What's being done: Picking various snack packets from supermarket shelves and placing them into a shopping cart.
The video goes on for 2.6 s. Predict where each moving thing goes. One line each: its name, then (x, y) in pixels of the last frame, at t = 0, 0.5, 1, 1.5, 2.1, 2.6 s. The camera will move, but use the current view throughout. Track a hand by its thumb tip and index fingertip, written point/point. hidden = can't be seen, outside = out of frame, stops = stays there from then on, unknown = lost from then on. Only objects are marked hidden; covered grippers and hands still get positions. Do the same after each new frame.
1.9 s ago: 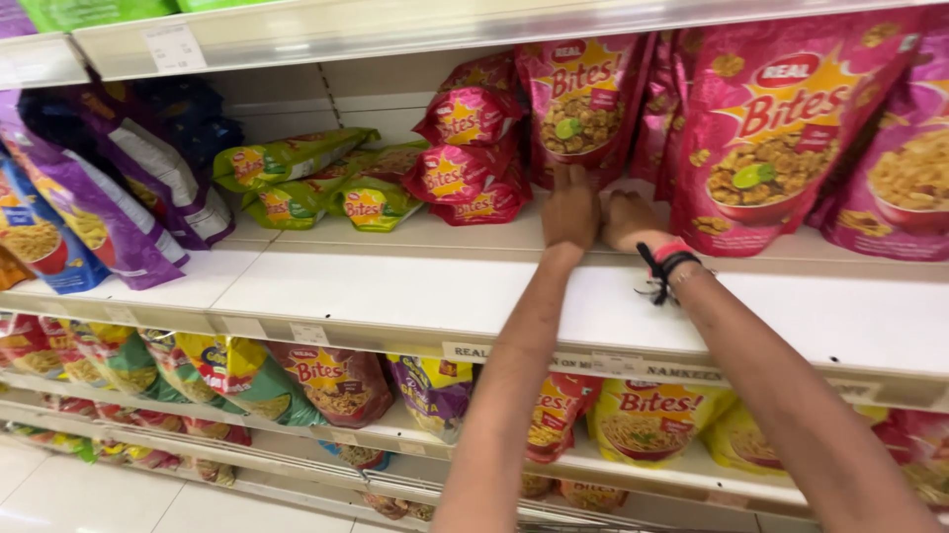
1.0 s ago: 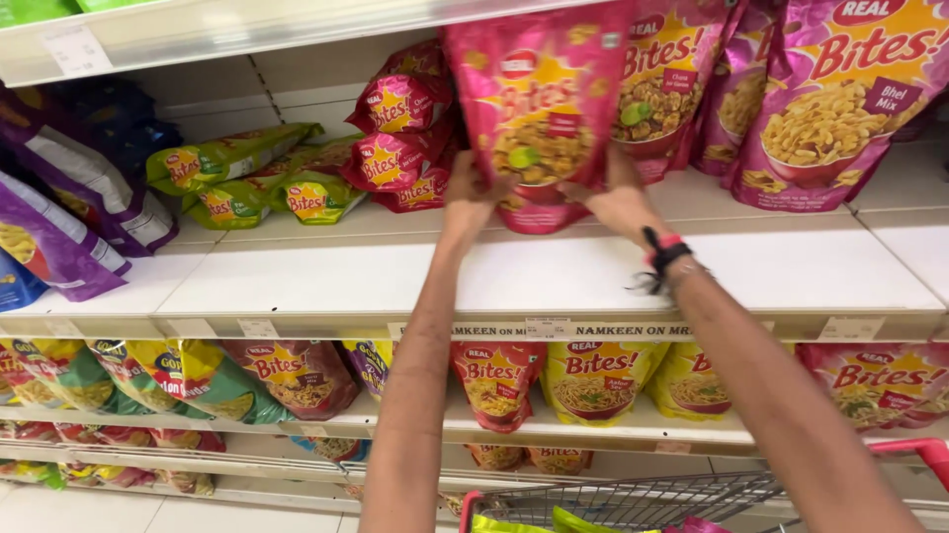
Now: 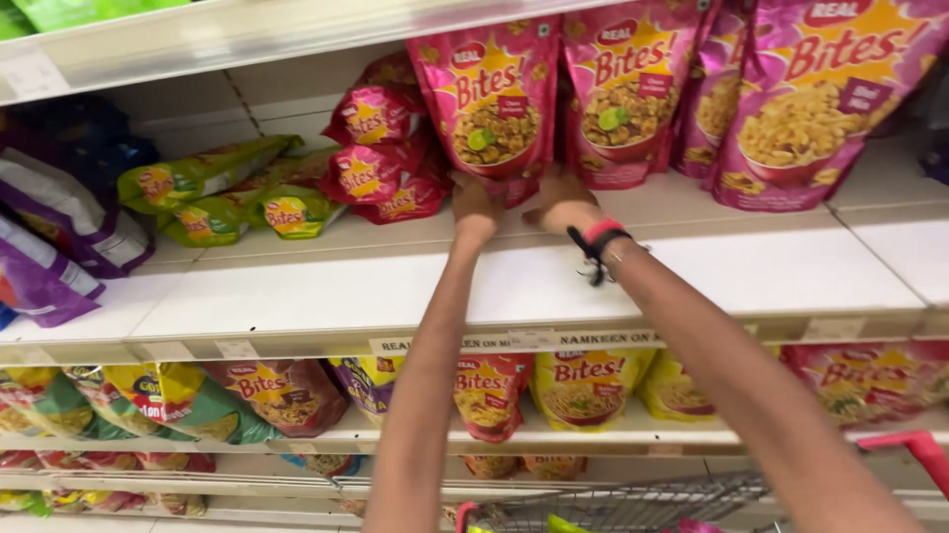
pink Bites chana packet: (489, 111) (512, 165) stops
black cleaning cloth: hidden outside outside outside (863, 307) (581, 287)
left hand: (507, 189)/(454, 170) (595, 467)/(586, 441) outside outside/(785, 485) outside/(939, 233) (605, 248)/(601, 218)
right hand: (529, 208)/(555, 160) (844, 518)/(876, 502) outside outside outside (799, 438)/(792, 420)

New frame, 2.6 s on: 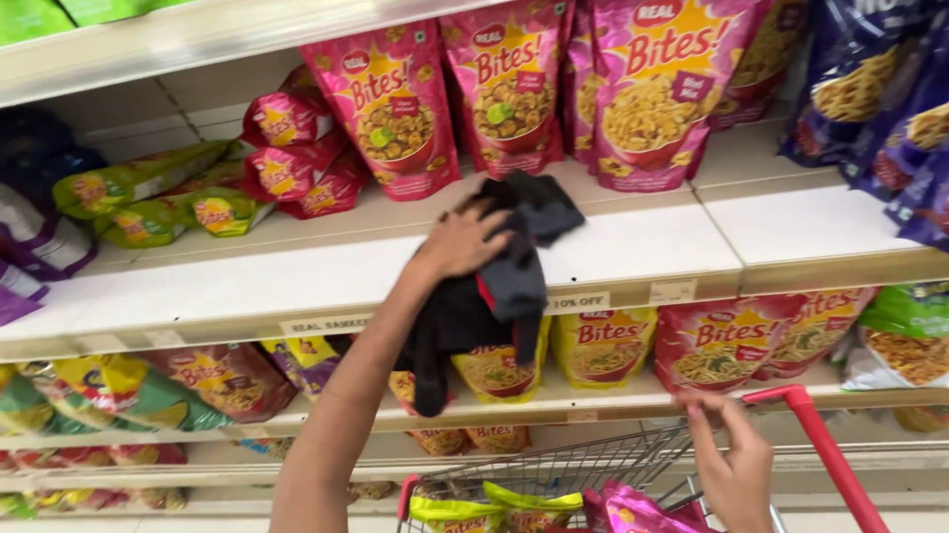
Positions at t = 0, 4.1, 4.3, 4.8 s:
black cleaning cloth: (486, 281) (188, 317) (202, 315) (416, 290)
left hand: (517, 243)/(517, 215) (161, 325)/(155, 283) (175, 314)/(175, 277) (411, 294)/(405, 250)
right hand: (693, 411)/(689, 395) (651, 297)/(658, 292) (631, 309)/(655, 293) (619, 306)/(681, 244)

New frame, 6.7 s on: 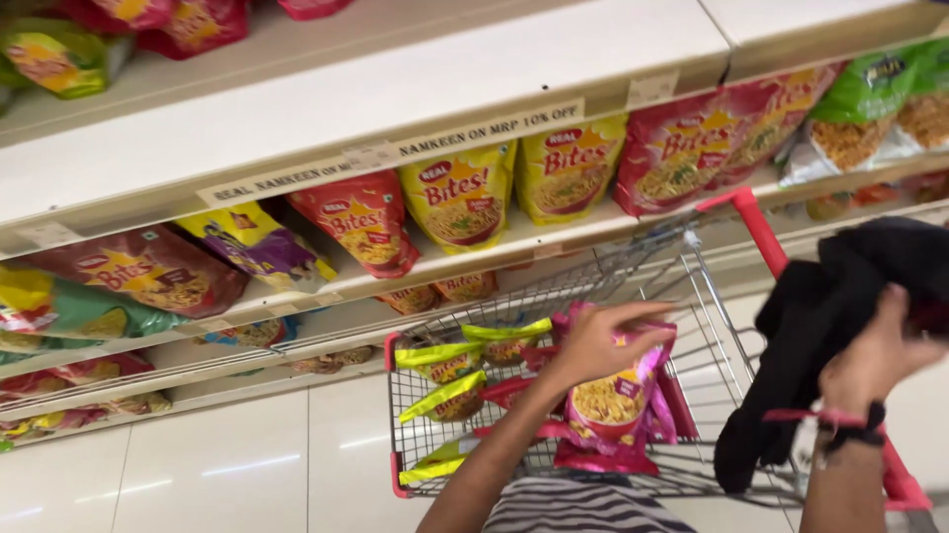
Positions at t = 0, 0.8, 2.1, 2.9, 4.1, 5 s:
black cleaning cloth: (830, 326) (799, 312) stops
magenta Bites Bhel Mix packet: (615, 378) (615, 378) (581, 377) (600, 290) outside outside
left hand: (665, 339)/(667, 306) (552, 393)/(545, 382) (564, 381)/(558, 370) (540, 305)/(526, 272) outside outside
right hand: (891, 287)/(924, 298) (662, 384)/(682, 365) (610, 389)/(611, 374) (641, 290)/(636, 282) outside outside

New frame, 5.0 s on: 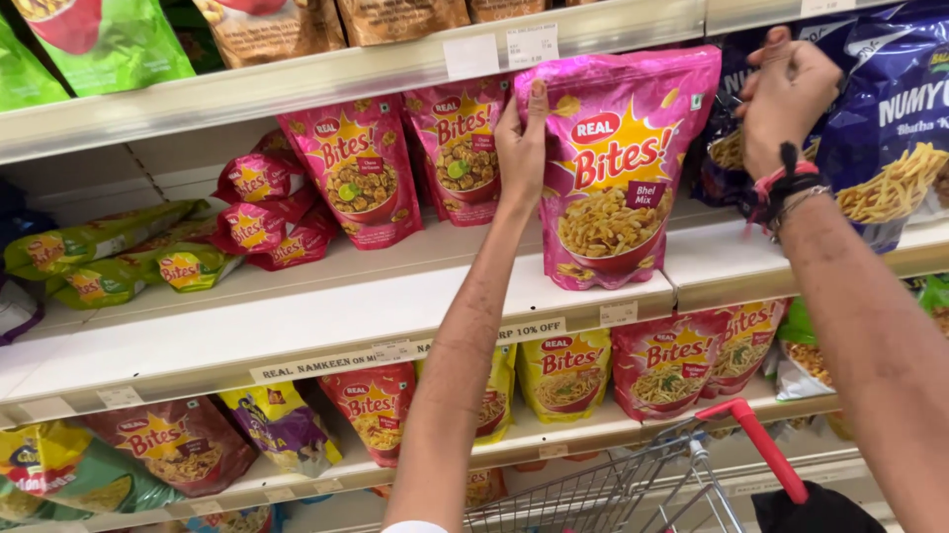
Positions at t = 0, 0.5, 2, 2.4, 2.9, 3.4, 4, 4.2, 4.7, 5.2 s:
magenta Bites Bhel Mix packet: (612, 170) (616, 173) (615, 170) (619, 160) (624, 162) (619, 165) (610, 154) (609, 149) (605, 163) (605, 163)
left hand: (539, 90)/(554, 104) (534, 86)/(539, 111) (549, 174)/(546, 176) (558, 209)/(553, 211) (554, 225)/(554, 220) (561, 227)/(555, 226) (570, 245)/(556, 223) (568, 233)/(550, 214) (549, 187)/(542, 173) (548, 190)/(541, 180)
right hand: (787, 22)/(760, 67) (693, 60)/(690, 76) (693, 130)/(688, 131) (685, 173)/(674, 169) (689, 165)/(684, 167) (682, 172)/(680, 171) (639, 224)/(644, 194) (639, 212)/(646, 182) (642, 180)/(636, 167) (651, 193)/(644, 183)

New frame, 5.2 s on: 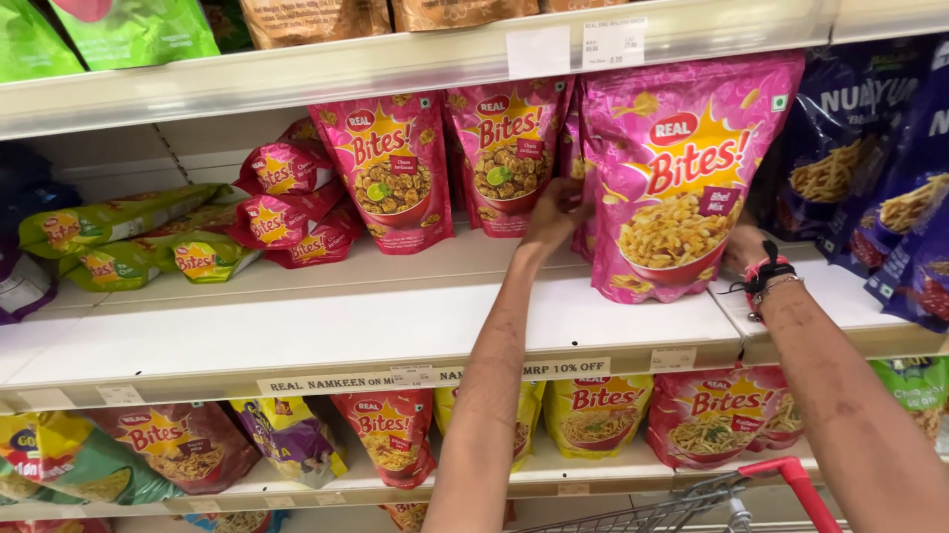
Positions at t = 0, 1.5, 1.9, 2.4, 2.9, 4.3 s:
magenta Bites Bhel Mix packet: (580, 170) (578, 182) (582, 181) (573, 189) (578, 178) (582, 179)
left hand: (593, 204)/(585, 192) (558, 100)/(560, 90) (543, 141)/(550, 135) (542, 162)/(542, 162) (555, 216)/(556, 198) (562, 243)/(560, 229)
right hand: (707, 215)/(700, 203) (723, 158)/(695, 153) (725, 149)/(709, 145) (740, 168)/(708, 167) (704, 224)/(703, 205) (721, 242)/(712, 227)

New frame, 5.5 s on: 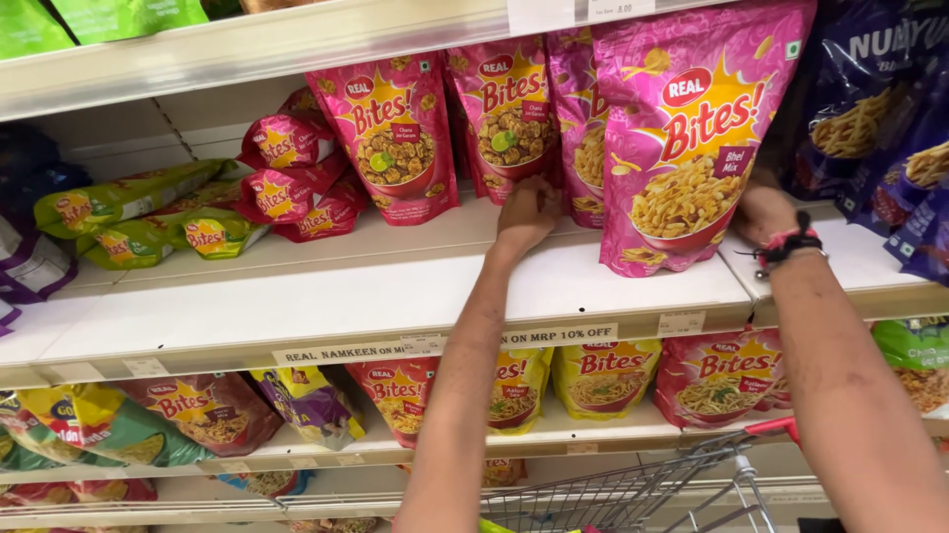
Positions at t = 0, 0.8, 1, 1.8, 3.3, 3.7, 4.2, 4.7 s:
magenta Bites Bhel Mix packet: (690, 142) (649, 137) (644, 139) (644, 133) (641, 124) stops
left hand: (559, 198)/(548, 194) (558, 170)/(571, 161) (607, 217)/(583, 168) (587, 64)/(576, 83) (552, 78)/(560, 76) (564, 109)/(567, 103) (546, 120)/(547, 118) (564, 177)/(567, 176)
right hand: (756, 156)/(724, 154) (678, 180)/(702, 152) (670, 180)/(695, 156) (748, 58)/(742, 47) (748, 56)/(731, 57) (733, 74)/(723, 79) (721, 80)/(716, 84) (703, 154)/(695, 156)

